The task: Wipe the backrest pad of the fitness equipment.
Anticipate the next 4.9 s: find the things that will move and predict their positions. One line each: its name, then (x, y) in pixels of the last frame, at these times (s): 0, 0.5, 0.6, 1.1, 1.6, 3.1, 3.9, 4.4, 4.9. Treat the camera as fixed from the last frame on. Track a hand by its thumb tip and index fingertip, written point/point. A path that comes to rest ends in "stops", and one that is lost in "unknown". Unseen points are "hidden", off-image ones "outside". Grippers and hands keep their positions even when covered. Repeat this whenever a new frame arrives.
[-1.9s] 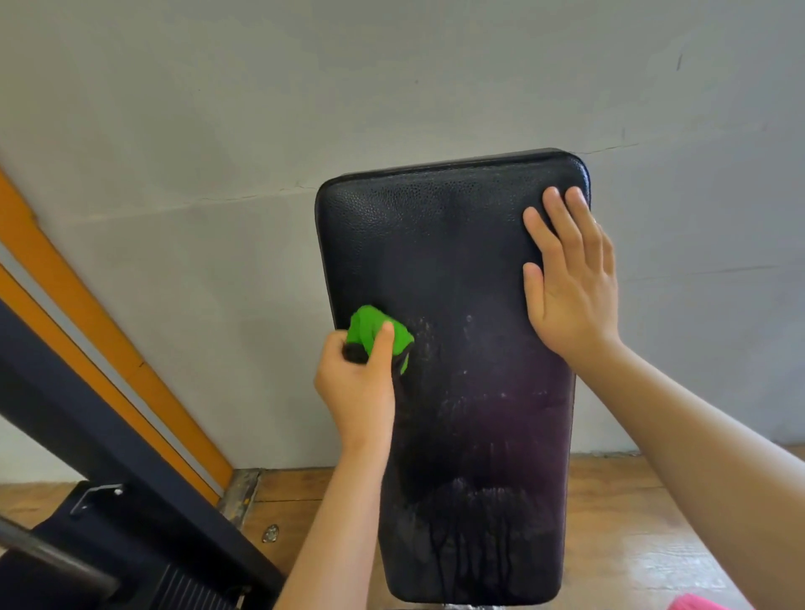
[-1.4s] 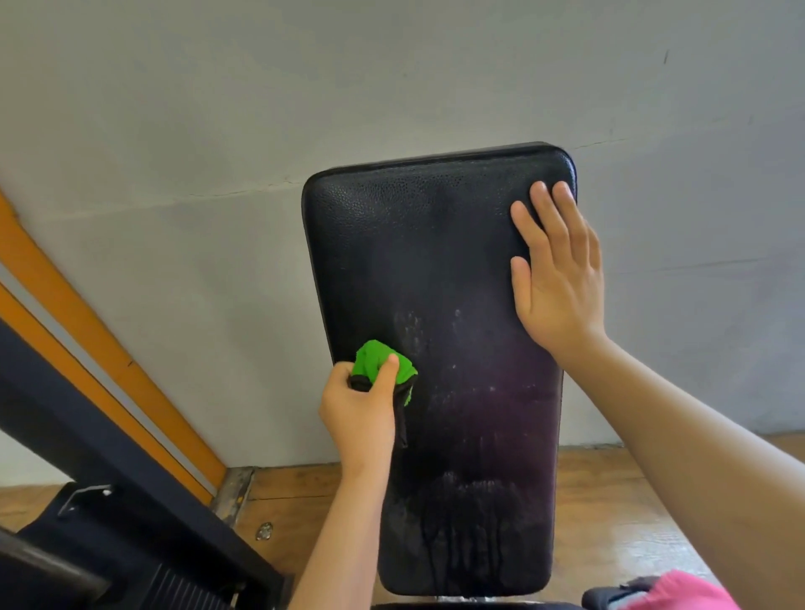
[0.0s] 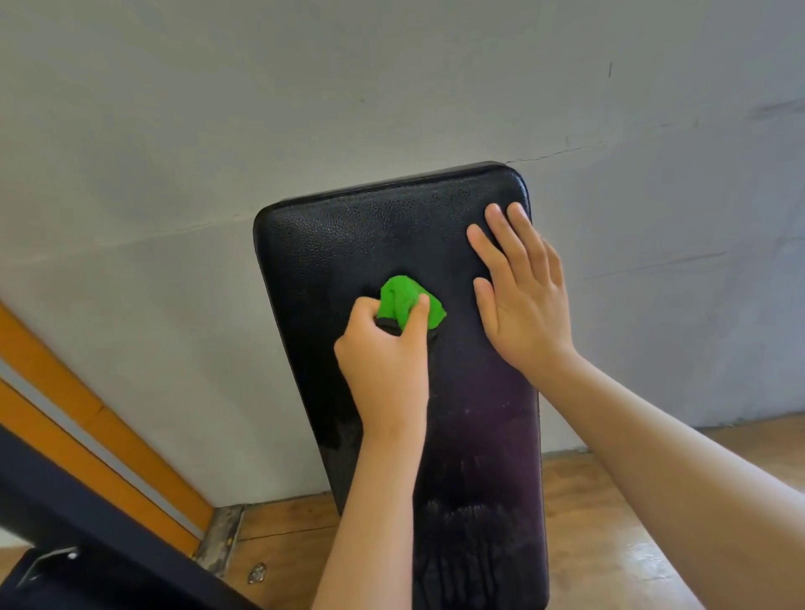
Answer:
green and black cleaning cloth: (411, 306) (423, 394) (428, 353) (449, 380) (510, 333) (546, 259) (551, 327) (542, 400) (524, 364)
left hand: (422, 293)/(404, 316) (435, 380)/(427, 391) (438, 343)/(429, 352) (463, 367)/(446, 388) (531, 325)/(511, 341) (281, 343)/(250, 325) (287, 342)/(303, 359) (286, 342)/(301, 357) (297, 338)/(299, 337)
right hand: (482, 270)/(479, 221) (484, 269)/(480, 224) (488, 270)/(480, 224) (518, 269)/(484, 233) (557, 267)/(491, 233) (530, 232)/(549, 258) (537, 304)/(547, 323) (532, 386)/(543, 407) (518, 349)/(542, 375)

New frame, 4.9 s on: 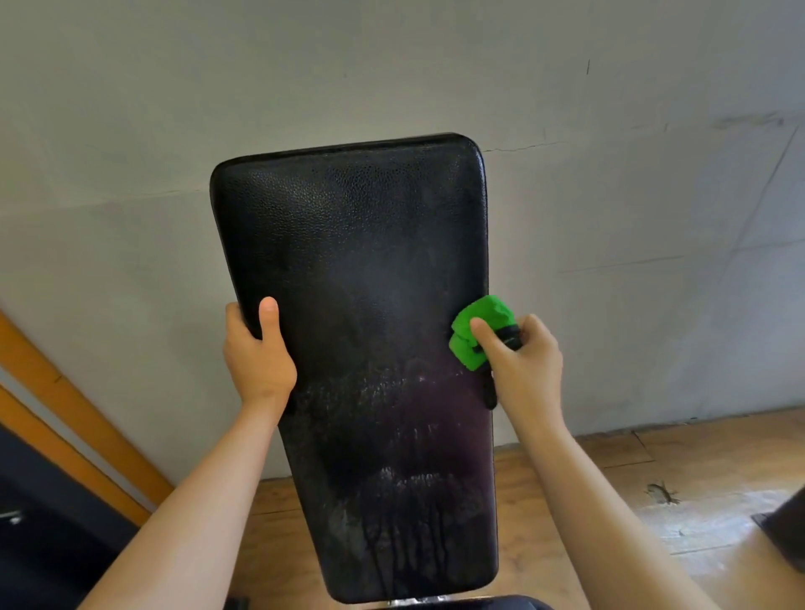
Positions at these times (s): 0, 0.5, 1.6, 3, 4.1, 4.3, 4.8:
green and black cleaning cloth: (482, 333) (468, 364) (423, 429) (366, 438) (384, 405) (354, 435) (328, 448)
left hand: (261, 298)/(264, 300) (259, 301)/(263, 301) (260, 301)/(267, 307) (266, 300)/(274, 303) (272, 300)/(280, 288) (275, 302)/(287, 285) (278, 302)/(287, 288)
right hand: (477, 318)/(498, 345) (464, 352)/(489, 380) (417, 420)/(433, 429) (359, 424)/(381, 448) (380, 392)/(399, 418) (349, 423)/(368, 445) (325, 435)/(343, 456)

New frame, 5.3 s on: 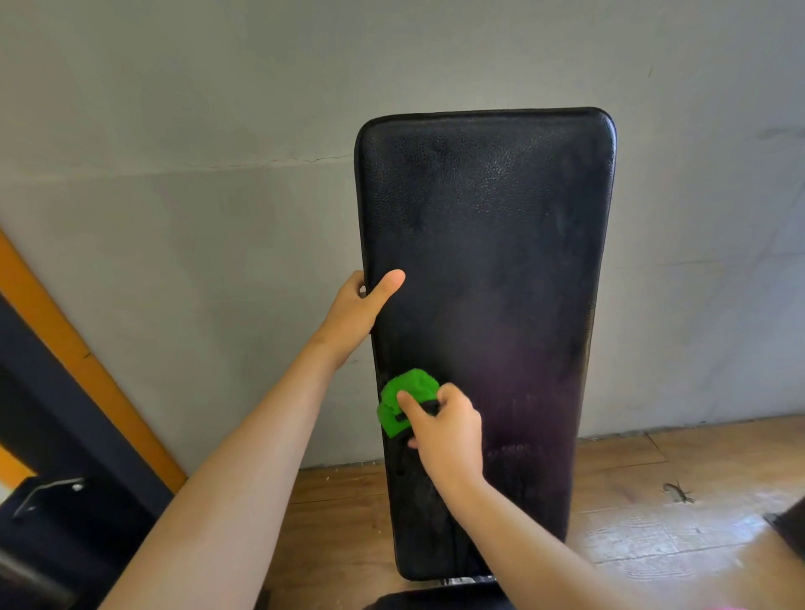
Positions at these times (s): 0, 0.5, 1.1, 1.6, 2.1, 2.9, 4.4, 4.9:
green and black cleaning cloth: (407, 401) (391, 352) (391, 416) (410, 460) (438, 457) (492, 391) (561, 434) (596, 377)
left hand: (403, 271)/(399, 271) (406, 280)/(401, 277) (423, 287)/(402, 262) (418, 286)/(400, 264) (410, 288)/(392, 274) (404, 286)/(380, 274) (389, 289)/(369, 279) (388, 289)/(373, 281)
right hand: (402, 392)/(421, 409) (384, 337)/(402, 356) (385, 404)/(404, 424) (404, 449)/(421, 459) (431, 452)/(448, 459) (488, 384)/(508, 405) (553, 425)/(572, 440) (593, 367)/(595, 379)

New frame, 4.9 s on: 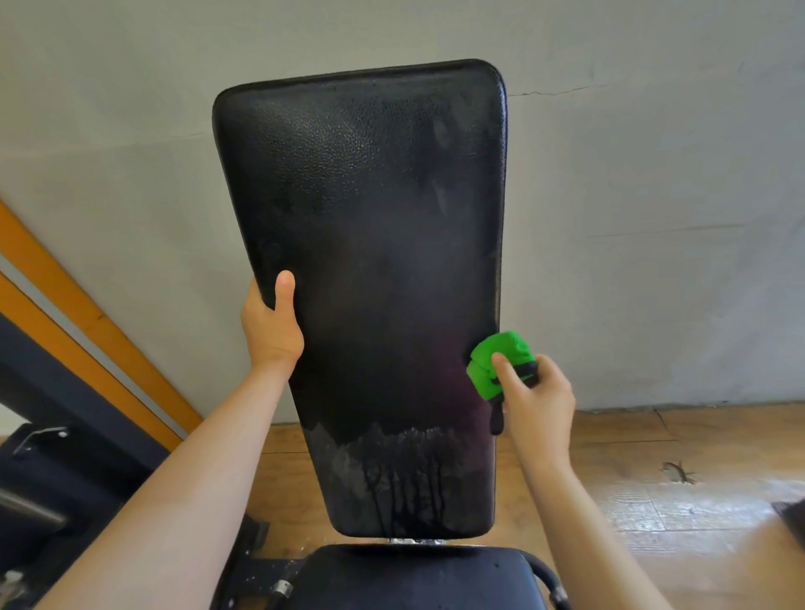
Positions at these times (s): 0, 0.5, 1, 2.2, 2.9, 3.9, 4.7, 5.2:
green and black cleaning cloth: (501, 365) (511, 341) (503, 436) (475, 457) (454, 471) (410, 445) (377, 435) (384, 479)
right hand: (497, 355)/(501, 367) (508, 332)/(509, 339) (500, 427)/(504, 448) (473, 449)/(479, 470) (448, 464)/(459, 486) (406, 434)/(414, 451) (370, 426)/(380, 440) (379, 472)/(385, 484)

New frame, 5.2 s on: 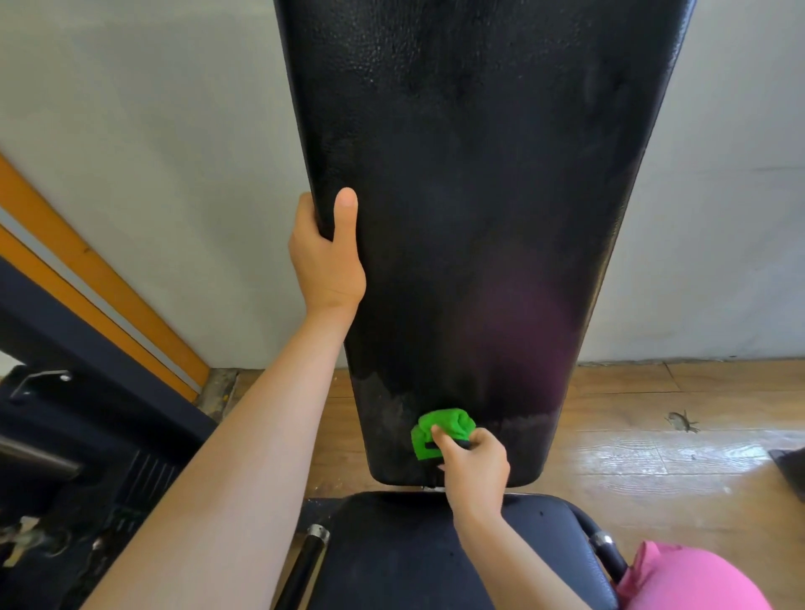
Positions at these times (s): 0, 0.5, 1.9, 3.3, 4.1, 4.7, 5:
green and black cleaning cloth: (443, 433) (409, 383) (648, 477) (487, 482) (375, 434) (356, 362) (369, 383)
left hand: (343, 188)/(346, 188) (342, 188)/(345, 197) (661, 538)/(666, 477) (519, 475)/(503, 451) (369, 417)/(346, 422) (351, 345)/(333, 355) (362, 370)/(356, 380)
right hand: (436, 425)/(444, 437) (402, 377)/(412, 389) (625, 480)/(645, 488) (522, 472)/(489, 452) (503, 261)/(472, 234) (500, 260)/(472, 224) (498, 259)/(471, 223)

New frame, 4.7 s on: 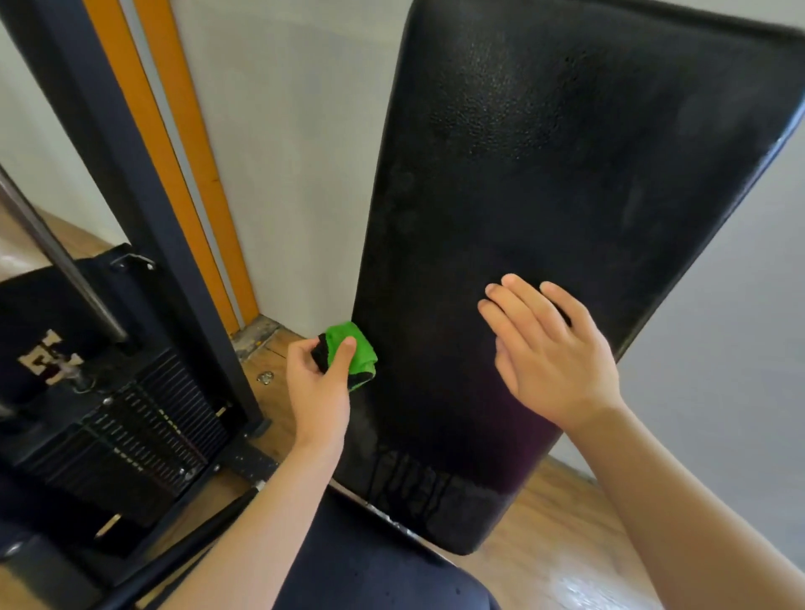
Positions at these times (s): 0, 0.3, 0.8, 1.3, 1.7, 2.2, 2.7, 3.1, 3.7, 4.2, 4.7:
green and black cleaning cloth: (346, 355) (350, 378) (331, 425) (328, 386) (315, 402) (351, 406) (372, 398) (352, 455) (325, 410) (328, 439) (342, 429)
left hand: (348, 338)/(330, 340) (349, 364)/(342, 371) (333, 410)/(318, 419) (329, 371)/(322, 378) (314, 387)/(304, 395) (358, 396)/(339, 408) (378, 389)/(357, 399) (360, 444)/(339, 455) (328, 400)/(321, 393) (333, 428)/(322, 428) (347, 418)/(333, 429)

